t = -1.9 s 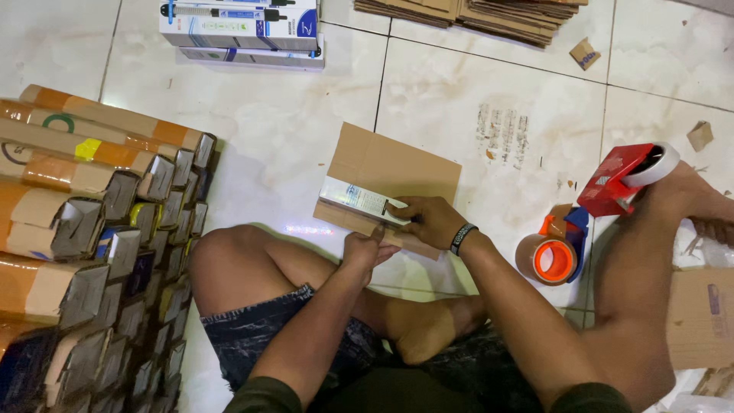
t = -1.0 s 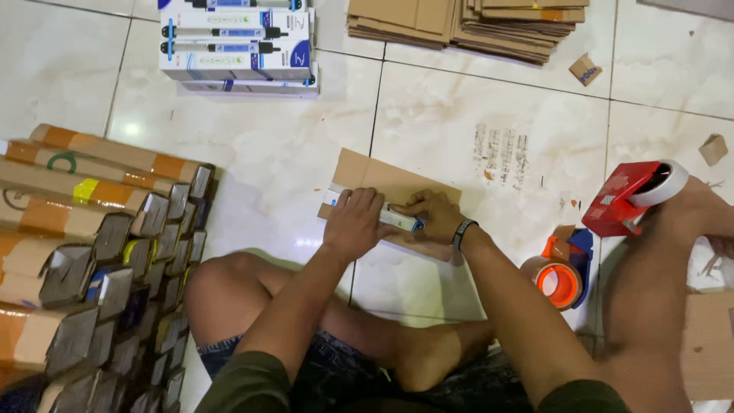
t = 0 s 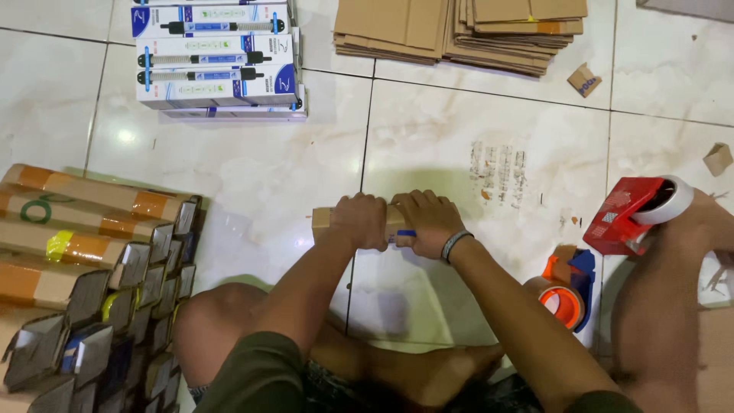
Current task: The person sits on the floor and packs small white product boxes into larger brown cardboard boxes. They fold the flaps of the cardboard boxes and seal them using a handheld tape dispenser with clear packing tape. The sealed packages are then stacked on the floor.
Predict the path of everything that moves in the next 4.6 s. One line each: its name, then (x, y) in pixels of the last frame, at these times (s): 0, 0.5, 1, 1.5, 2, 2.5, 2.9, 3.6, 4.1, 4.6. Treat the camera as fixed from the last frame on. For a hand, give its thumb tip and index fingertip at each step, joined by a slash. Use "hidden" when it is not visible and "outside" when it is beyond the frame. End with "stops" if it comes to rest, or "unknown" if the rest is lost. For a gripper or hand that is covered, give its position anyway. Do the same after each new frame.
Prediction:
brown cardboard wrapper with blue print: (384, 225) (391, 247) (398, 254) (395, 257) (392, 231) (395, 258) (382, 253) (395, 219) (414, 215) (408, 239)
orange and blue tape dispenser: (562, 294) (562, 294) (549, 285) (457, 261) (440, 236) (449, 248) (436, 225) (449, 242) (536, 333) (551, 310)
left hand: (385, 246)/(377, 219) (399, 245)/(401, 241) (407, 265)/(396, 245) (410, 262)/(401, 246) (408, 237)/(408, 200) (431, 276)/(417, 231) (412, 250)/(406, 244) (413, 221)/(410, 183) (449, 206)/(443, 141) (403, 268)/(393, 214)
right hand: (407, 243)/(398, 203) (405, 283)/(403, 248) (560, 299)/(579, 290) (444, 274)/(446, 245) (436, 259)/(440, 223) (441, 263)/(443, 233) (425, 231)/(431, 206) (442, 263)/(441, 239) (534, 330)/(548, 294) (571, 311)/(571, 284)

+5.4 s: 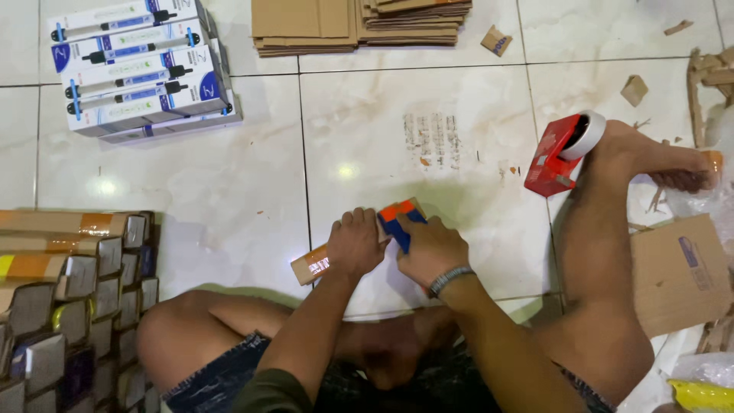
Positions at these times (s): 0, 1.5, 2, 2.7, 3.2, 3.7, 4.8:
brown cardboard wrapper with blue print: (356, 243) (337, 204) (333, 188) (343, 197) outside outside hidden
orange and blue tape dispenser: (408, 229) (392, 195) (388, 194) (509, 242) (515, 242) (518, 239) hidden
brown cardboard wrapper with blue logos: (304, 19) (304, 19) (304, 19) (304, 19) (304, 19) (304, 19) outside
left hand: (385, 244)/(368, 223) (361, 205)/(343, 182) (359, 194)/(358, 157) (361, 211)/(344, 160) outside outside (312, 210)/(312, 200)
right hand: (397, 249)/(397, 222) (388, 215)/(386, 185) (384, 219)/(380, 196) (519, 234)/(530, 219) (514, 259)/(528, 225) (520, 245)/(536, 224) (337, 59)/(309, 32)

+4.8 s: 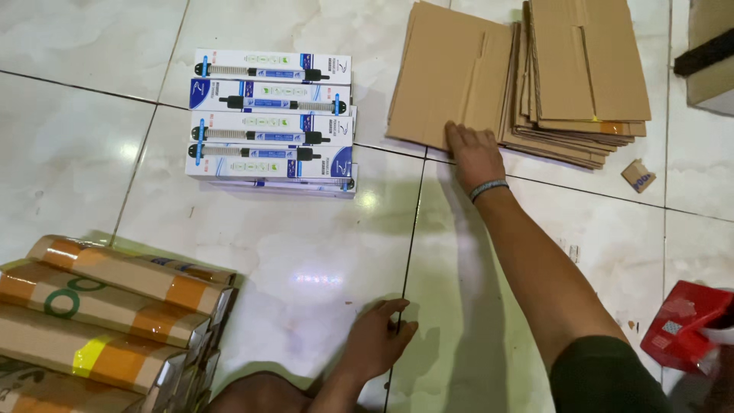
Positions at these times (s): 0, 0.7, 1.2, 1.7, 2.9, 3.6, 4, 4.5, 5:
orange and blue tape dispenser: hidden outside outside (543, 376) outside (492, 339) outside (601, 366) (496, 311)
brown cardboard wrapper with blue logos: (451, 78) (449, 349) (448, 339) (460, 358) outside (480, 374) (491, 386) outside (506, 388)
left hand: (413, 325)/(408, 305) (448, 358)/(461, 329) (470, 316)/(455, 280) (462, 336)/(468, 304) (542, 409)/(546, 408) (464, 341)/(437, 303) outside/(513, 375) (523, 338)/(516, 333) (485, 391)/(458, 317)
right hand: (471, 158)/(451, 124) outside/(706, 370) outside (541, 402)/(534, 360) outside (489, 363)/(492, 335) outside (599, 411)/(614, 362) (491, 336)/(489, 302)

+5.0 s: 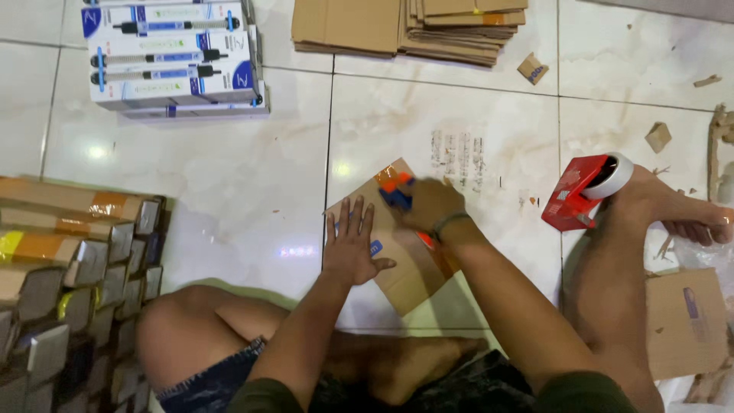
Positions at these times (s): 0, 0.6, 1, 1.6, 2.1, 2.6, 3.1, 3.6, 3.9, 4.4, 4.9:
orange and blue tape dispenser: (407, 201) (497, 253) (518, 285) stops
brown cardboard wrapper with blue logos: (392, 236) (393, 233) (381, 227) (335, 231) (327, 239) (344, 234) (347, 239) (357, 238) stops
white and blue product box: (173, 87) (173, 87) (173, 87) (173, 87) (163, 87) (167, 86) (323, 194) (334, 231) (336, 256) stops
left hand: (397, 262)/(370, 208) (396, 262)/(365, 209) (407, 233)/(418, 177) (333, 272)/(334, 269) (346, 270)/(349, 266) (350, 280)/(357, 267) (352, 271)/(352, 272) (355, 273)/(345, 279) (353, 274)/(352, 281) stops
right hand: (398, 216)/(398, 193) (462, 272)/(460, 258) (533, 281)/(547, 257) (406, 132)/(411, 104) (220, 121)/(201, 67) (237, 102)/(217, 78) (357, 234)/(358, 194) (366, 257)/(357, 224) (366, 279)/(356, 245) stops

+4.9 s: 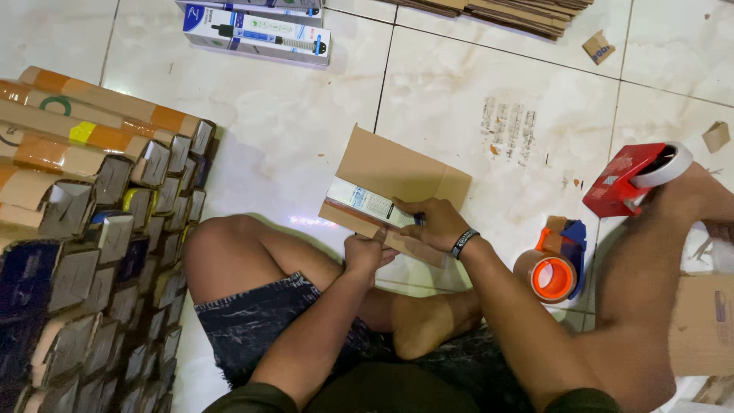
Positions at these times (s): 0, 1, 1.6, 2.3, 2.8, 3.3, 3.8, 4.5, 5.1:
brown cardboard wrapper with blue logos: (396, 195) (401, 183) (399, 209) (400, 204) (401, 189) (449, 199) (432, 180) (425, 169) (409, 203)
white and blue product box: (375, 205) (375, 205) (388, 216) hidden hidden (522, 217) (442, 171) (429, 197) hidden
left hand: (386, 224)/(383, 237) (394, 227)/(386, 198) (396, 224)/(381, 205) (398, 236)/(398, 196) (395, 210)/(402, 172) (448, 204)/(454, 181) (442, 202)/(426, 162) (432, 137)/(431, 146) (420, 214)/(412, 193)
right hand: (402, 230)/(393, 202) (403, 234)/(393, 207) (409, 244)/(403, 214) (418, 233)/(420, 205) (414, 219)/(423, 176) (513, 193)/(485, 187) (604, 177)/(613, 109) (557, 243)/(595, 229) (546, 267)/(561, 264)

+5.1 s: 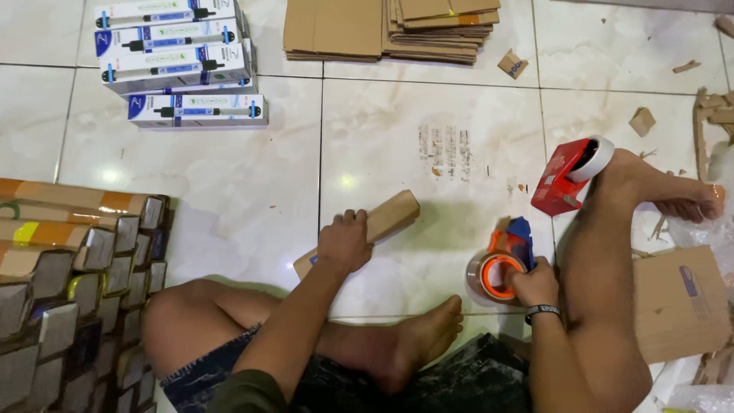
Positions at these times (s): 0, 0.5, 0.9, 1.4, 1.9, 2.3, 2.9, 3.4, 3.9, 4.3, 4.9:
orange and blue tape dispenser: (501, 264) (402, 197) (402, 226) (398, 211) (378, 191) (395, 196) (391, 197) (416, 227) (507, 281) (504, 270) (501, 265)
brown cardboard wrapper with blue logos: (358, 236) (352, 240) (356, 218) (352, 230) (338, 232) (339, 225) (346, 219) (344, 208) (346, 211) (335, 209) (332, 232)
left hand: (369, 246)/(359, 227) (372, 241)/(357, 223) (371, 230)/(372, 188) (377, 248)/(371, 198) (382, 245)/(363, 211) (373, 207)/(355, 207) (373, 234)/(355, 197) (370, 228)/(355, 185) (382, 216)/(381, 162) (314, 223)/(277, 221) (366, 253)/(357, 199)
right hand: (510, 272)/(524, 267) (400, 218)/(400, 190) (405, 255)/(399, 221) (398, 237)/(396, 213) (374, 201)/(377, 177) (381, 197)/(385, 185) (382, 220)/(382, 196) (413, 247)/(417, 238) (515, 273)/(524, 256) (522, 265)/(524, 250) (513, 257)/(519, 240)

